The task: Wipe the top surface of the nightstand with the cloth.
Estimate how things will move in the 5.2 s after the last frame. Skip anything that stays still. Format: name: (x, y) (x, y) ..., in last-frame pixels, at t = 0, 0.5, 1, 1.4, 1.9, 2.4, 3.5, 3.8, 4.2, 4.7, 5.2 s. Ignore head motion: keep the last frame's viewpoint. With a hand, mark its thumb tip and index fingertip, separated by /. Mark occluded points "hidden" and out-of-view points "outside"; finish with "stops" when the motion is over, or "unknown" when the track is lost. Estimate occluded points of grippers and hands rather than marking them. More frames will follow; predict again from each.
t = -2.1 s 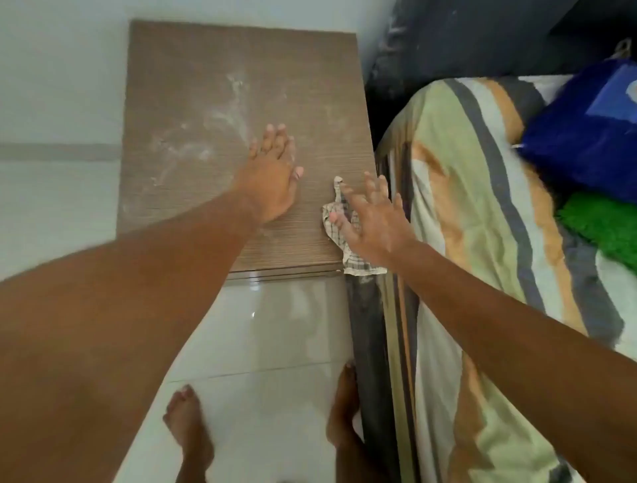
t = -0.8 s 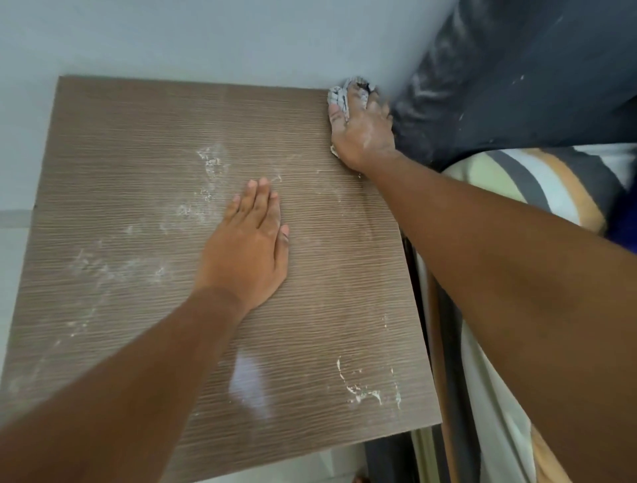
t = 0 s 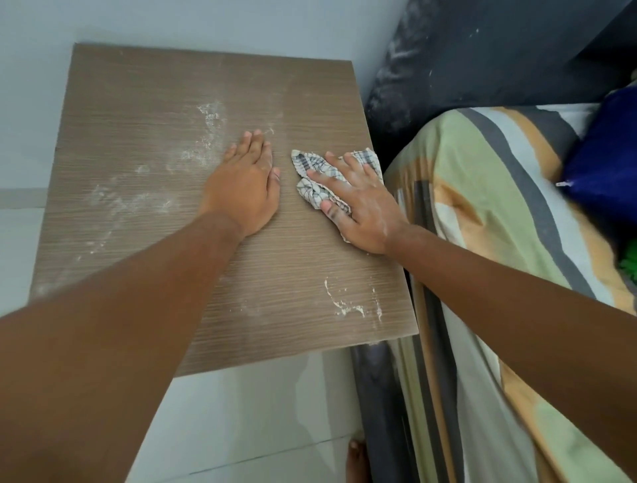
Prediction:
white checkered cloth: (331, 181) (354, 277) (359, 357) (319, 333) (309, 98) (263, 63) (252, 266) (260, 319) (269, 384) (239, 131) (243, 59)
left hand: (273, 167)/(264, 137) (274, 167)/(266, 138) (274, 170)/(267, 140) (257, 156)/(251, 127) (185, 133)/(177, 107) (184, 132)/(177, 110) (180, 137)/(173, 108) (179, 139)/(172, 106) (178, 140)/(172, 108) (141, 128)/(140, 98) (140, 124)/(141, 95)
right hand: (324, 200)/(312, 171) (342, 310)/(330, 270) (370, 380)/(338, 358) (341, 352)/(317, 313) (305, 69)/(315, 49) (257, 75)/(268, 49) (254, 293)/(243, 247) (257, 349)/(249, 298) (319, 390)/(252, 364) (237, 140)/(234, 114) (237, 71)/(254, 47)

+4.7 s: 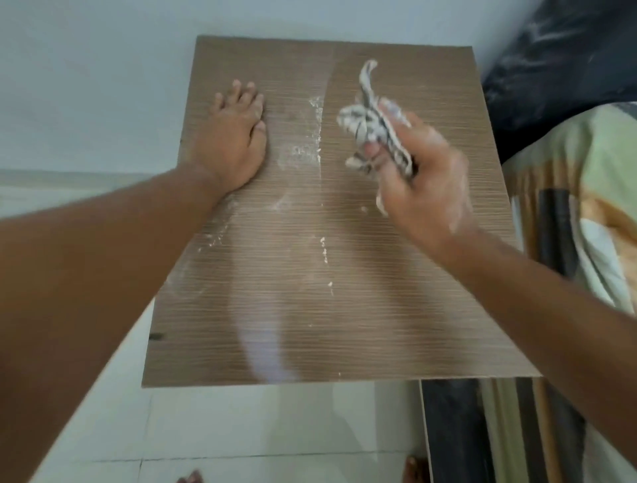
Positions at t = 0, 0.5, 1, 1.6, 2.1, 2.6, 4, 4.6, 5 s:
white checkered cloth: (376, 131) (357, 50) (294, 88) (291, 215) (299, 325) (293, 467) (233, 98) (230, 220) (235, 322)
left hand: (257, 124)/(257, 93) (257, 120)/(257, 90) (256, 119)/(254, 93) (253, 122)/(252, 96) (253, 118)/(251, 91) (252, 120)/(252, 93) (201, 106)/(199, 89) (194, 103)/(191, 95) (193, 108)/(206, 126)
right hand: (375, 141)/(372, 112) (350, 64)/(369, 36) (295, 105)/(288, 71) (305, 240)/(281, 199) (304, 356)/(280, 316) (320, 469)/(286, 444) (248, 120)/(229, 81) (250, 249)/(227, 215) (260, 353)/(227, 311)

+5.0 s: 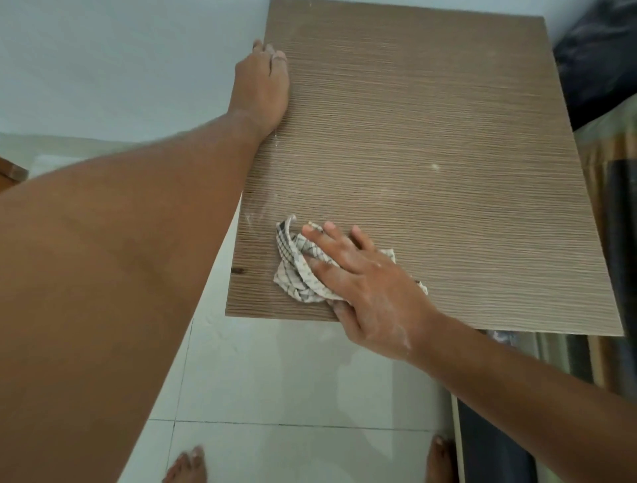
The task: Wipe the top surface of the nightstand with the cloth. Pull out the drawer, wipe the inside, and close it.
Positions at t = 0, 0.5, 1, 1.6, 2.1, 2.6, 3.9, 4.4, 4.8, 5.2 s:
white checkered cloth: (314, 264) (300, 350) (352, 17) (285, 0) (263, 54) (258, 130) (308, 376) (360, 359) (285, 361) (297, 337)
tall wood-grain drawer: hidden hidden hidden hidden hidden (347, 328) (387, 358) (367, 376) (372, 400) (380, 414)
left hand: (275, 59)/(278, 83) (258, 68)/(262, 83) (256, 69)/(261, 100) (254, 64)/(267, 93) (248, 74)/(263, 100) (242, 160)/(245, 185) (227, 308)/(245, 300) (243, 333)/(254, 321) (250, 349)/(242, 330) (252, 355)/(239, 331)
right hand: (338, 294)/(306, 254) (346, 355)/(305, 334) (365, 39)/(347, 5) (293, 19)/outside (278, 69)/(256, 45) (277, 148)/(252, 123) (333, 383)/(311, 373) (365, 374)/(376, 358) (300, 376)/(284, 350) (302, 348)/(289, 329)

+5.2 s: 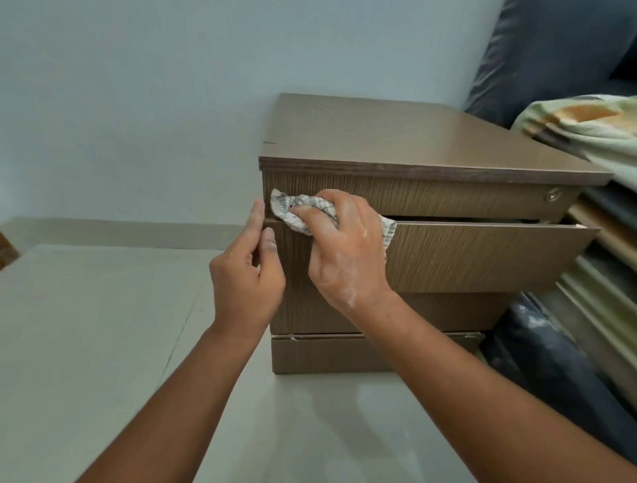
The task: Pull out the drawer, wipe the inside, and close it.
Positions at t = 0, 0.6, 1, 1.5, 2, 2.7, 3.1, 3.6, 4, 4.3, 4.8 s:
white checkered cloth: (314, 214) (476, 216) (559, 216) (584, 220) (306, 244) (469, 238) (536, 237) (569, 255) (400, 284) (357, 278) (295, 295)
tall wood-grain drawer: (423, 257) (412, 257) (412, 258) (406, 244) stops
left hand: (264, 234)/(254, 202) (274, 229)/(272, 205) (277, 230)/(267, 204) (276, 236)/(262, 200) (261, 239)/(270, 196) (274, 242)/(271, 201) (275, 241)/(273, 200) (274, 276)/(273, 270) (271, 294)/(271, 279) (269, 295)/(273, 287) (269, 313)/(260, 280)
right hand: (320, 227)/(305, 208) (488, 227)/(471, 209) (576, 234)/(564, 211) (583, 245)/(630, 203) (300, 263)/(292, 225) (452, 252)/(478, 216) (521, 250)/(552, 227) (538, 279)/(576, 271) (399, 310)/(411, 267) (366, 300)/(363, 264) (288, 309)/(284, 289)

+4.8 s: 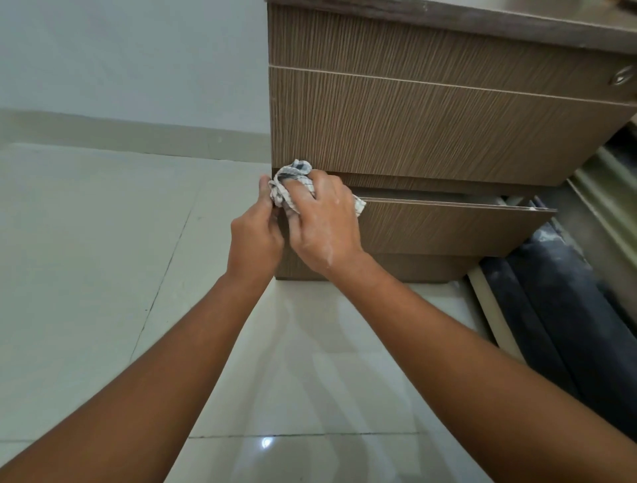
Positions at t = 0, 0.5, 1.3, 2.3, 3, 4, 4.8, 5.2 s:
white checkered cloth: (301, 189) (394, 196) (563, 204) (312, 200) (415, 210) (474, 223) (342, 236) (298, 252)
wood-grain drawer: (408, 227) (405, 227) (401, 226) (394, 214) stops
left hand: (272, 208)/(262, 172) (270, 212)/(274, 175) (279, 208)/(259, 165) (281, 201)/(266, 133) (279, 202)/(270, 140) (272, 248)/(276, 239) (275, 258)/(277, 251) (274, 263)/(273, 233)
right hand: (293, 203)/(289, 183) (393, 200)/(388, 189) (557, 225)/(563, 207) (304, 215)/(292, 189) (402, 222)/(398, 208) (457, 240)/(489, 217) (344, 255)/(345, 227) (299, 274)/(292, 251)

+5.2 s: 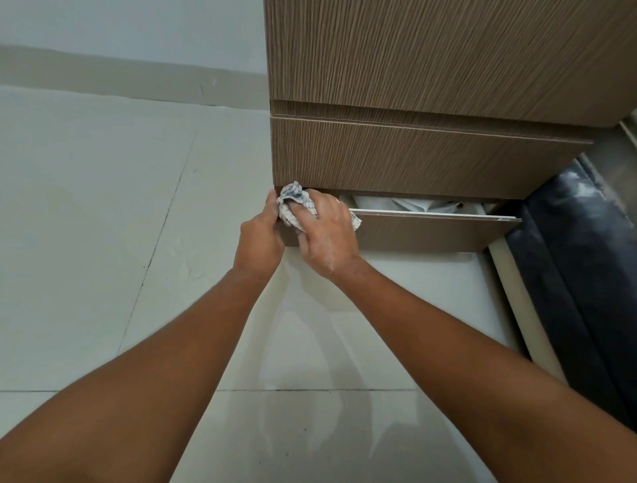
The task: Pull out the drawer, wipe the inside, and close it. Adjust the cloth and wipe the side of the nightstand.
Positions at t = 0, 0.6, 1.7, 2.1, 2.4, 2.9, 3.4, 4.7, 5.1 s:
white checkered cloth: (303, 206) (409, 215) (525, 210) (370, 185) (308, 212) (340, 219) (399, 221) (411, 247) (378, 222)
wood-grain drawer: (398, 231) (384, 232) (382, 223) (387, 217) stops
left hand: (276, 218)/(274, 184) (272, 222)/(280, 196) (280, 208)/(254, 164) (280, 204)/(261, 153) (284, 211)/(271, 154) (287, 216)/(287, 163) (287, 214)/(280, 167) (304, 244)/(305, 241) (368, 213)/(364, 212)
right hand: (303, 230)/(296, 205) (408, 226)/(403, 209) (517, 210)/(527, 199) (360, 199)/(361, 180) (304, 233)/(290, 210) (341, 238)/(330, 220) (397, 247)/(386, 222) (416, 243)/(412, 236) (399, 223)/(397, 210)

